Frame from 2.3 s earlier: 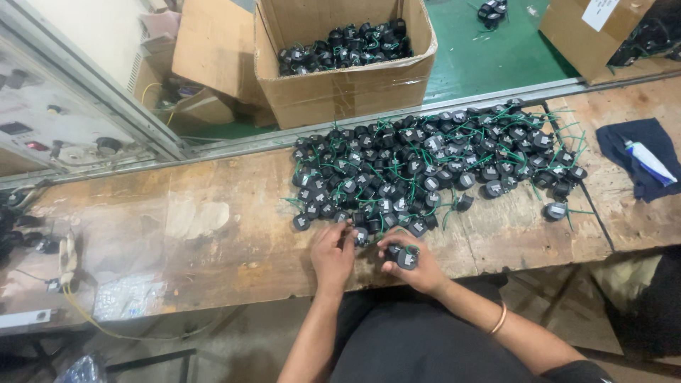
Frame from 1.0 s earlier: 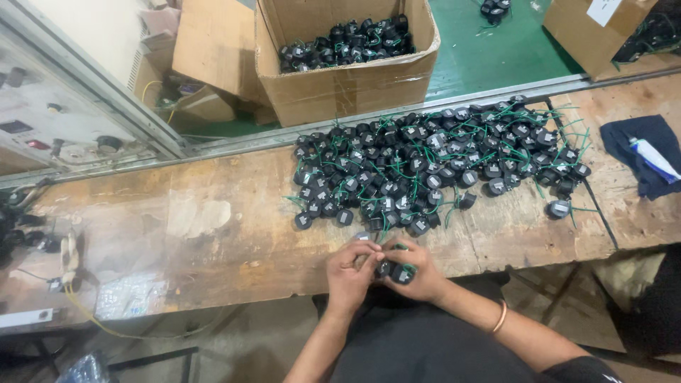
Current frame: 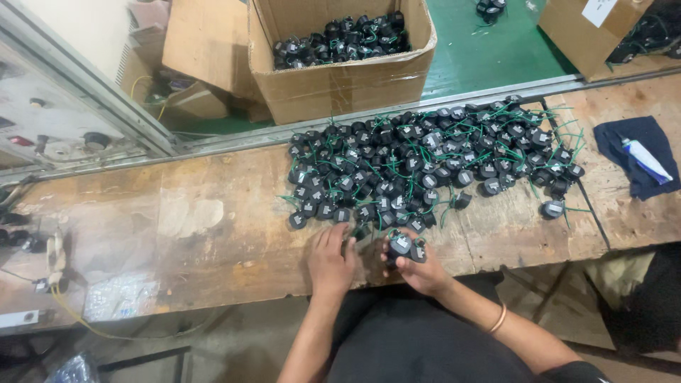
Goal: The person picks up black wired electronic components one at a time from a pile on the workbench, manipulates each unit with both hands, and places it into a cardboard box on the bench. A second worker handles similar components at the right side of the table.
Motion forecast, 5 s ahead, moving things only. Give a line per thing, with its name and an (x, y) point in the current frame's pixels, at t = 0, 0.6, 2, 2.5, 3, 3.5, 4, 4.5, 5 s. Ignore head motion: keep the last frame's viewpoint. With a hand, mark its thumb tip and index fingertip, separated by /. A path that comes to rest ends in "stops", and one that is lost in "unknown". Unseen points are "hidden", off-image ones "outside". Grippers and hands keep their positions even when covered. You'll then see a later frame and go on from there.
bunch of black wired components: (405, 248) (403, 248) (402, 247) (401, 237) (401, 245) (402, 242) (398, 246) (400, 243) (384, 250)
black component with green wires: (355, 233) (388, 255) hidden hidden hidden hidden hidden hidden hidden
black component with green wires: (370, 222) (370, 222) (358, 236) (388, 234) hidden hidden hidden hidden hidden
black component with green wires: hidden hidden hidden hidden (310, 226) (310, 226) (310, 226) (310, 226) (314, 242)
left hand: (351, 242)/(346, 229) (384, 239)/(384, 234) (344, 245)/(346, 235) (329, 228)/(329, 220) (375, 256)/(373, 250) (350, 252)/(341, 240) (381, 262)/(373, 248) (319, 234)/(311, 231) (313, 237)/(309, 229)
right hand: (400, 262)/(391, 237) (395, 260)/(391, 224) (402, 253)/(390, 230) (408, 244)/(398, 218) (394, 257)/(392, 228) (402, 248)/(395, 221) (397, 256)/(393, 229) (402, 251)/(392, 224) (384, 261)/(373, 221)

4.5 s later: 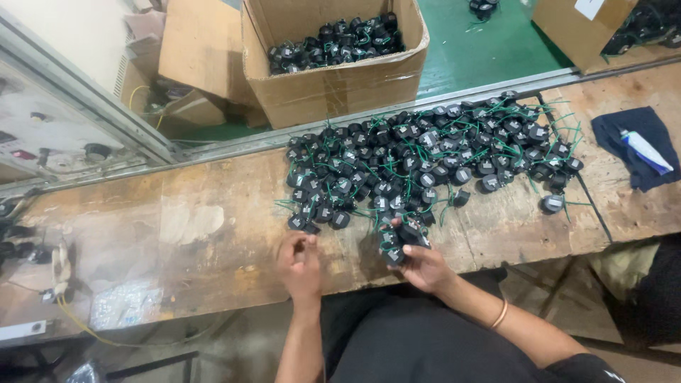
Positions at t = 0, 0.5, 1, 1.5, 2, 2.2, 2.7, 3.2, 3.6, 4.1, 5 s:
bunch of black wired components: (402, 244) (386, 251) (394, 245) (388, 249) (370, 31) hidden hidden hidden hidden hidden hidden
black component with green wires: (311, 229) (316, 246) (385, 248) hidden hidden hidden hidden hidden hidden hidden hidden
black component with green wires: (297, 221) (297, 221) (297, 221) (297, 221) (307, 223) (301, 234) (384, 258) (378, 269) (382, 264) (385, 257) (385, 263)
black component with green wires: hidden hidden hidden hidden hidden hidden (310, 212) (310, 212) (310, 220) (309, 229) hidden
left hand: (320, 238)/(312, 235) (314, 241)/(311, 233) (375, 252)/(379, 245) (371, 260)/(354, 252) (320, 227)/(307, 214) (313, 225)/(301, 218) (374, 246)/(374, 241) (376, 255)/(365, 255) (323, 220)/(311, 203) (297, 217)/(296, 210) (333, 244)/(327, 242)
right hand: (405, 252)/(394, 225) (386, 263)/(374, 223) (387, 261)/(380, 223) (380, 271)/(377, 227) (363, 19)/outside (362, 57)/(357, 41) (380, 279)/(364, 247) (372, 283)/(369, 264) (379, 275)/(364, 255) (377, 268)/(368, 241) (378, 277)/(371, 258)

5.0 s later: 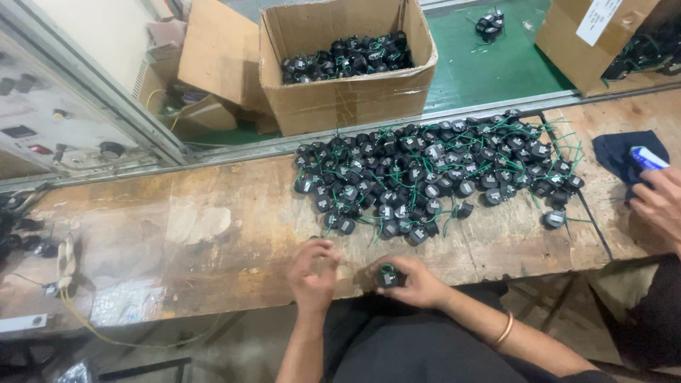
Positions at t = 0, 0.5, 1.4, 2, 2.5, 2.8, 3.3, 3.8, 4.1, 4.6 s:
black component with green wires: (332, 220) (332, 220) (321, 232) (314, 239) (370, 246) (391, 264) (381, 278) (382, 269) hidden hidden
bunch of black wired components: hidden hidden (402, 266) (403, 269) (403, 264) (407, 268) (397, 277) (398, 271) (401, 250) (402, 252)
black component with green wires: hidden hidden hidden hidden (320, 239) (320, 239) (320, 239) (320, 239) (321, 241) (395, 244)
left hand: (337, 255)/(331, 252) (357, 266)/(355, 258) (346, 230)/(339, 225) (320, 240)/(309, 225) (359, 248)/(357, 244) (382, 258)/(387, 252) (381, 274)/(369, 264) (379, 265)/(364, 257) (328, 241)/(316, 227) (384, 251)/(386, 246)
right hand: (380, 290)/(374, 270) (384, 278)/(378, 252) (382, 284)/(390, 268) (381, 286)/(391, 272) (388, 281)/(384, 243) (386, 283)/(384, 261) (382, 290)/(379, 271) (383, 283)/(382, 261) (403, 257)/(387, 239) (395, 261)/(386, 235)

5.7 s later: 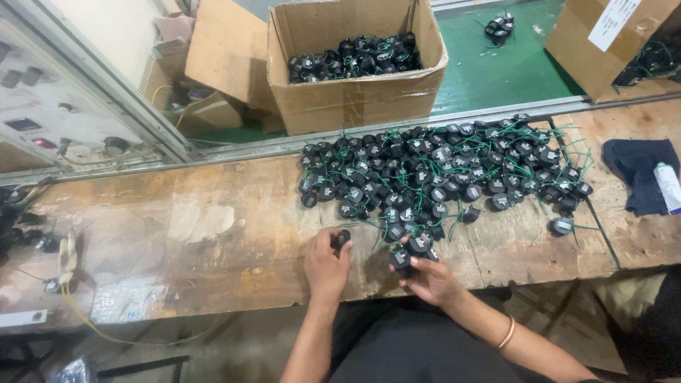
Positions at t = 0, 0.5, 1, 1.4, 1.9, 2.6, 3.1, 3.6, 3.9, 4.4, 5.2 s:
bunch of black wired components: (411, 253) (410, 251) (410, 256) (406, 255) (396, 136) hidden hidden hidden hidden hidden hidden
black component with green wires: (340, 239) (310, 241) (396, 251) (389, 252) hidden hidden hidden hidden hidden hidden hidden
black component with green wires: (347, 210) (347, 210) (347, 210) (347, 210) (347, 210) (351, 217) (354, 222) (387, 262) (390, 257) (393, 266) (390, 264)
black component with green wires: hidden hidden hidden hidden hidden hidden hidden hidden hidden (313, 194) (308, 219)
left hand: (350, 245)/(339, 235) (325, 236)/(305, 225) (395, 254)/(397, 244) (391, 267)/(377, 261) (341, 231)/(330, 222) (347, 228)/(322, 200) (362, 231)/(355, 219) (373, 255)/(383, 246) (377, 253)/(379, 247) (326, 214)/(318, 210) (319, 218)/(307, 207)
right hand: (412, 258)/(403, 238) (414, 254)/(404, 234) (407, 262)/(399, 235) (399, 267)/(404, 241) (387, 150)/(396, 122) (353, 199)/(350, 195) (384, 278)/(377, 264) (384, 276)/(380, 241) (384, 272)/(378, 248) (382, 279)/(380, 262) (384, 276)/(377, 251)

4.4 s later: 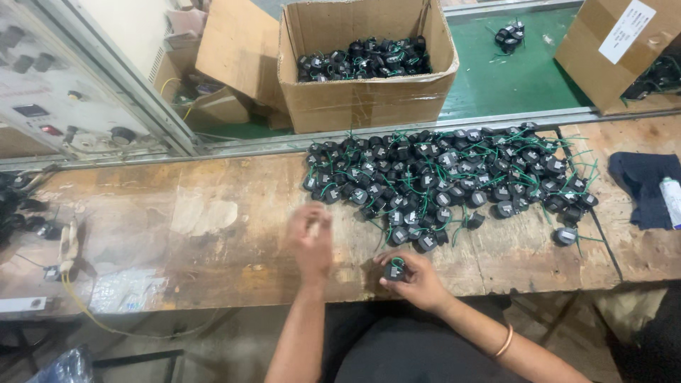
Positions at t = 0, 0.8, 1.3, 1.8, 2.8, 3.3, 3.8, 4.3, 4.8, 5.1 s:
black component with green wires: (318, 195) (312, 219) (394, 260) (395, 267) hidden hidden hidden hidden hidden hidden
black component with green wires: (331, 195) (331, 195) (331, 195) (331, 195) (349, 236) (401, 274) (397, 270) hidden hidden hidden
bunch of black wired components: hidden hidden hidden hidden (408, 254) (407, 273) (404, 269) (410, 272) (415, 261) (410, 266)
black component with green wires: hidden hidden hidden hidden hidden hidden (357, 195) (361, 197) (334, 208) (355, 230)
left hand: (330, 215)/(323, 210) (323, 219)/(312, 207) (382, 251)/(380, 242) (389, 268)/(385, 261) (358, 236)/(353, 225) (407, 263)/(413, 251) (397, 259)/(389, 253) (375, 212)/(368, 196) (330, 204)/(331, 196) (394, 249)/(404, 243)
right hand: (383, 283)/(383, 265) (386, 280)/(380, 255) (387, 283)/(379, 245) (386, 277)/(383, 250) (393, 262)/(391, 242) (388, 280)/(384, 260) (386, 277)/(387, 254) (384, 283)/(396, 271) (390, 269)/(394, 252) (389, 272)/(391, 243)

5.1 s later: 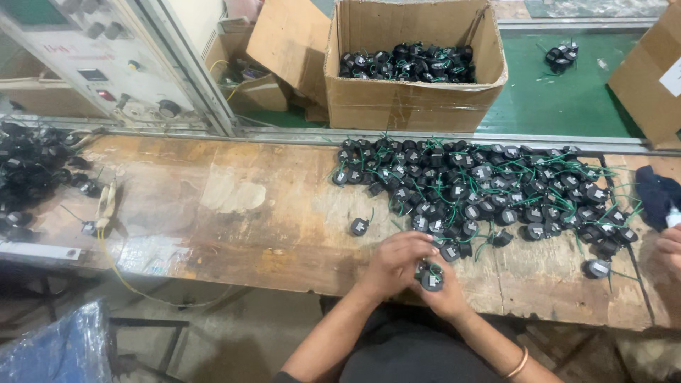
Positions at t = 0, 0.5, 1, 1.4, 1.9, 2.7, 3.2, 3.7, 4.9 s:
bunch of black wired components: (430, 277) (422, 281) (442, 82) hidden hidden hidden hidden hidden hidden
black component with green wires: (378, 233) (410, 276) hidden hidden hidden hidden hidden hidden hidden
black component with green wires: (359, 227) (359, 227) (370, 231) (364, 231) (415, 270) (418, 282) (425, 272) (427, 278) (427, 272)
left hand: (416, 257)/(428, 252) (413, 260)/(400, 253) (379, 231)/(378, 217) (367, 225)/(372, 215) (409, 253)/(418, 247) (387, 222)/(395, 206) (391, 225)/(395, 220) (417, 276)/(414, 269) (392, 248)/(383, 226)
right hand: (406, 279)/(413, 251) (404, 289)/(404, 267) (426, 77)/(431, 65) (393, 55)/(395, 44) (405, 291)/(398, 256) (406, 290)/(408, 271) (412, 282)/(418, 249) (409, 287)/(414, 267) (412, 283)/(410, 258)

